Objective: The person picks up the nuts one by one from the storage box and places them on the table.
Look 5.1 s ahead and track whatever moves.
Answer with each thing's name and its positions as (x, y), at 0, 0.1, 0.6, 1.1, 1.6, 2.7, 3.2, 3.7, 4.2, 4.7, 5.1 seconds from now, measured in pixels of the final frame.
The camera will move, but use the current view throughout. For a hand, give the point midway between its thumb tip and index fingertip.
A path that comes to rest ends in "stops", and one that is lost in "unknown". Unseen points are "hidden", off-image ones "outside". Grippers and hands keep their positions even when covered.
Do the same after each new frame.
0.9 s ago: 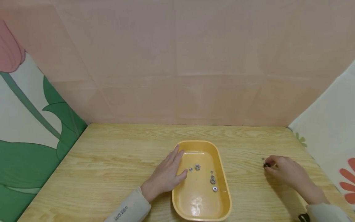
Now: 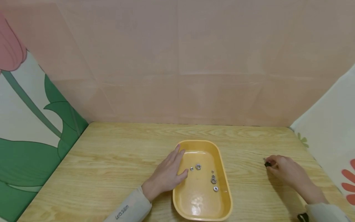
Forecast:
right hand: (273, 165) (273, 164) (267, 160) (258, 158) (248, 156) (233, 158) (224, 159) (216, 162) (209, 165) (204, 167) (202, 167)

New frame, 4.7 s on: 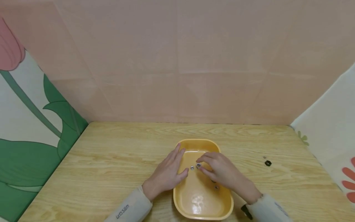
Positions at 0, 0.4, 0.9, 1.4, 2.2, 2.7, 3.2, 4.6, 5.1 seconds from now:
small silver nut: (192, 168) (192, 168) (192, 168) (192, 168) (192, 168) (192, 168) (192, 168) (192, 164) (196, 161)
right hand: (204, 166) (202, 166) (200, 168) (199, 169) (198, 171) (199, 171) (199, 171) (198, 165) (202, 163)

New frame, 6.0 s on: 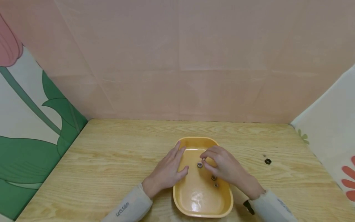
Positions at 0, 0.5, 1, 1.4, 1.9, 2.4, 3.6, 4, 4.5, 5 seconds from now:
small silver nut: (204, 159) (212, 157) (219, 156) (223, 155) (233, 158) (244, 162) (265, 168) (270, 169) (274, 171) (275, 170)
right hand: (209, 160) (217, 159) (224, 158) (228, 157) (237, 159) (249, 164) (270, 171) (277, 172) (281, 174) (281, 174)

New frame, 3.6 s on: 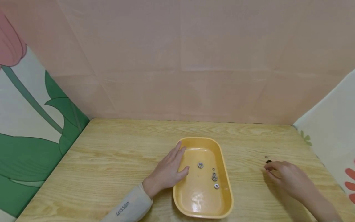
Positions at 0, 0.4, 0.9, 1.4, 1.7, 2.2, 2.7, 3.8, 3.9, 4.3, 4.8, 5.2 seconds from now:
small silver nut: (266, 169) (271, 171) (276, 172) (276, 172) (276, 172) hidden hidden hidden hidden (276, 171) stops
right hand: (271, 172) (279, 174) (282, 176) (283, 175) (282, 175) (282, 174) (271, 169) (247, 164) (244, 164) (236, 163) (228, 164) (223, 166)

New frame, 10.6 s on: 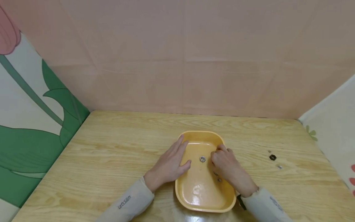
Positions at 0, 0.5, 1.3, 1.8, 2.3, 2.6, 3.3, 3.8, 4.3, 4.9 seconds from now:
tiny silver nut: hidden hidden (207, 161) (214, 155) (225, 154) (234, 157) (247, 165) (257, 166) (267, 171) (272, 174)
right hand: (222, 162) (222, 163) (215, 164) (221, 157) (233, 157) (242, 159) (255, 166) (264, 169) (275, 175) (280, 177)

